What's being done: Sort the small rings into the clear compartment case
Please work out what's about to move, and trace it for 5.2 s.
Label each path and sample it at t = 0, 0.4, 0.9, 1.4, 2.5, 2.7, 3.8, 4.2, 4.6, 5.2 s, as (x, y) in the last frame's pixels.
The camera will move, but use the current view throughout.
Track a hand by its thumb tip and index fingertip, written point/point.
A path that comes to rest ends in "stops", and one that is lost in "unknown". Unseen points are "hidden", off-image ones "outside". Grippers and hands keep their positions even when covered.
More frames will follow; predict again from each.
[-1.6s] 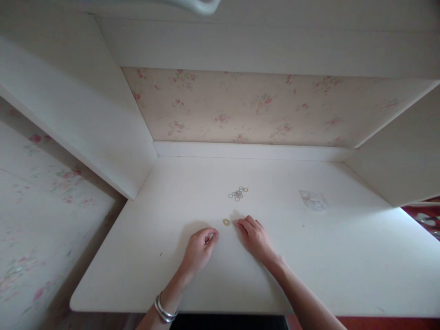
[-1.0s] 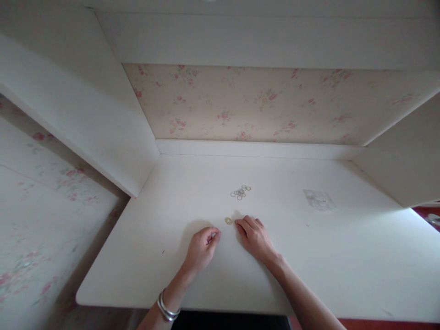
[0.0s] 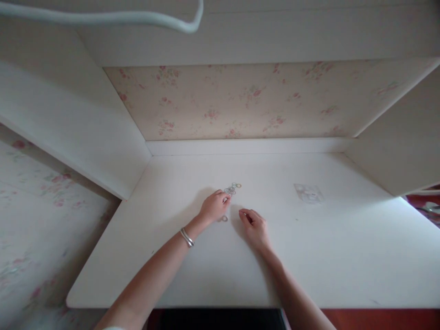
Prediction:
small pink ring: hidden (232, 191) (230, 191) (227, 200) (225, 219) stops
left hand: (229, 199)/(231, 200) (235, 191)/(234, 191) (229, 190)/(230, 191) (228, 203)/(228, 203) (217, 206)/(219, 206) (208, 208)/(210, 206) (207, 210)/(210, 209) stops
right hand: (242, 213)/(238, 214) (244, 211)/(239, 213) (244, 212)/(239, 213) (243, 212)/(238, 213) (242, 213)/(237, 215) (239, 215)/(235, 216) (229, 222)/(227, 222) stops

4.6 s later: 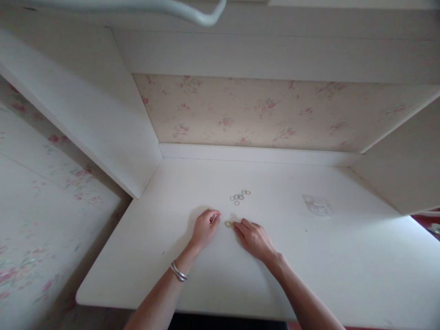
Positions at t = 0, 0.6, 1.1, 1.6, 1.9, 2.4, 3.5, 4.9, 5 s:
small green ring: hidden hidden hidden (242, 198) (242, 198) (242, 204) (234, 203) (244, 219) (242, 222)
right hand: (237, 228)/(235, 228) (238, 227)/(235, 228) (238, 228)/(235, 228) (248, 210)/(246, 206) (244, 202)/(241, 200) (246, 205)/(244, 208) (235, 205)/(234, 207) (247, 220)/(244, 222) (246, 224)/(243, 225)

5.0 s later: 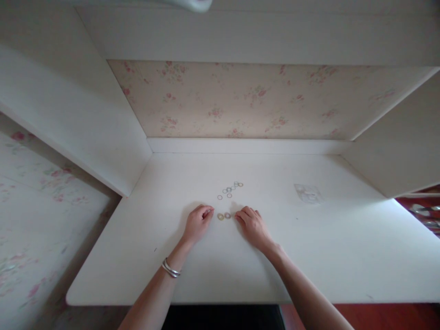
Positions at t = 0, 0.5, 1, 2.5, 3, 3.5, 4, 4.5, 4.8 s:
small green ring: (232, 188) (232, 188) (233, 187) (237, 215) stops
small green ring: (236, 184) (236, 184) (236, 184) (236, 184) (236, 184) (236, 184) (237, 183) (237, 183) (237, 211)
left hand: (212, 211)/(215, 211) (213, 211)/(215, 210) (236, 193)/(236, 190) (238, 218)/(236, 221) (233, 219)/(235, 223) (220, 217)/(221, 219) (203, 220)/(206, 223) stops
right hand: (238, 216)/(236, 217) (237, 217)/(235, 219) (250, 212)/(245, 212) (250, 211)/(246, 212) (251, 211)/(246, 212) (248, 208)/(245, 209) (237, 183)/(236, 187) (239, 183)/(237, 186) (240, 211)/(236, 212)

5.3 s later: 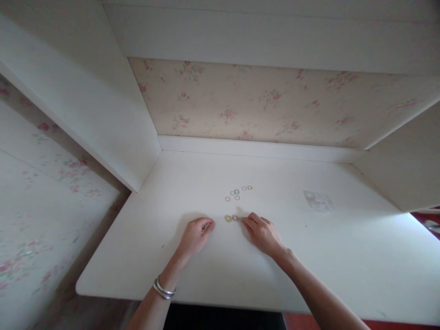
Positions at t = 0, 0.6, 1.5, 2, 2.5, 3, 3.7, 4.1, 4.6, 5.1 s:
small yellow ring: (250, 187) (250, 187) (250, 187) (250, 187) (250, 188) (244, 203) (229, 218) stops
small pale blue ring: (244, 188) (244, 188) (244, 188) (244, 188) (244, 188) (244, 188) (244, 188) (244, 188) (247, 190) (251, 201)
right hand: (247, 223)/(242, 224) (246, 223)/(243, 224) (245, 220)/(241, 222) (252, 201)/(249, 201) (252, 189)/(250, 191) (246, 204)/(242, 206) (235, 221)/(231, 222) (257, 221)/(252, 222) (249, 195)/(246, 189) (252, 202)/(251, 204)

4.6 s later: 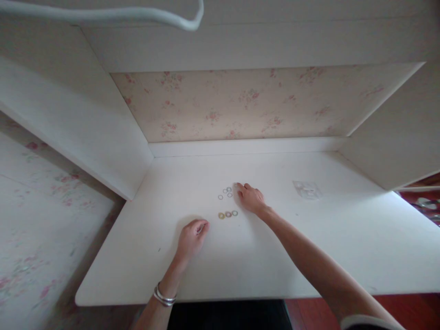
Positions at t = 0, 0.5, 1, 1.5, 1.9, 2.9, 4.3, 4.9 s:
small pale blue ring: (237, 186) (242, 197) (243, 204) (243, 206) (243, 209) (241, 212) stops
small pale blue ring: (225, 191) (225, 191) (225, 191) (225, 191) (225, 191) (225, 191) (242, 211) (241, 212)
left hand: (208, 224)/(210, 225) (208, 225)/(210, 226) (209, 226)/(211, 227) (209, 227)/(212, 228) (210, 227)/(212, 229) (218, 210)/(219, 212) (243, 212)/(242, 215) (219, 202)/(220, 204)
right hand: (239, 191)/(237, 186) (243, 198)/(243, 200) (246, 206)/(245, 208) (245, 208)/(245, 210) (244, 210)/(243, 211) (263, 214)/(259, 215) (261, 215)/(256, 215) (258, 216)/(254, 217)

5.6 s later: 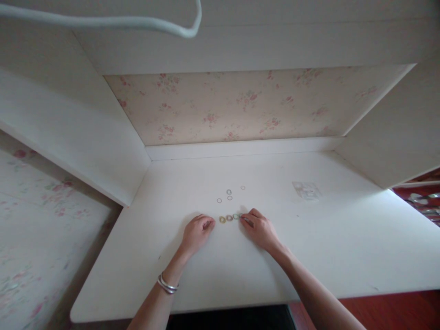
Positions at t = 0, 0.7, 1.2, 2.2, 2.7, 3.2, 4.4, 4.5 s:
small teal ring: (229, 192) (229, 192) (228, 192) (244, 210) (242, 215) (242, 216) hidden hidden
left hand: (213, 222)/(215, 224) (213, 223)/(215, 226) (212, 223)/(214, 225) (212, 222)/(214, 225) (212, 222)/(214, 224) (213, 222)/(214, 224) (237, 196)/(237, 197) (237, 195)/(238, 196)
right hand: (244, 219)/(241, 220) (243, 212)/(240, 214) (234, 193)/(229, 194) (247, 211)/(243, 211) (249, 219)/(244, 216) (247, 220)/(242, 219) (247, 219)/(243, 218) (250, 216)/(246, 215)

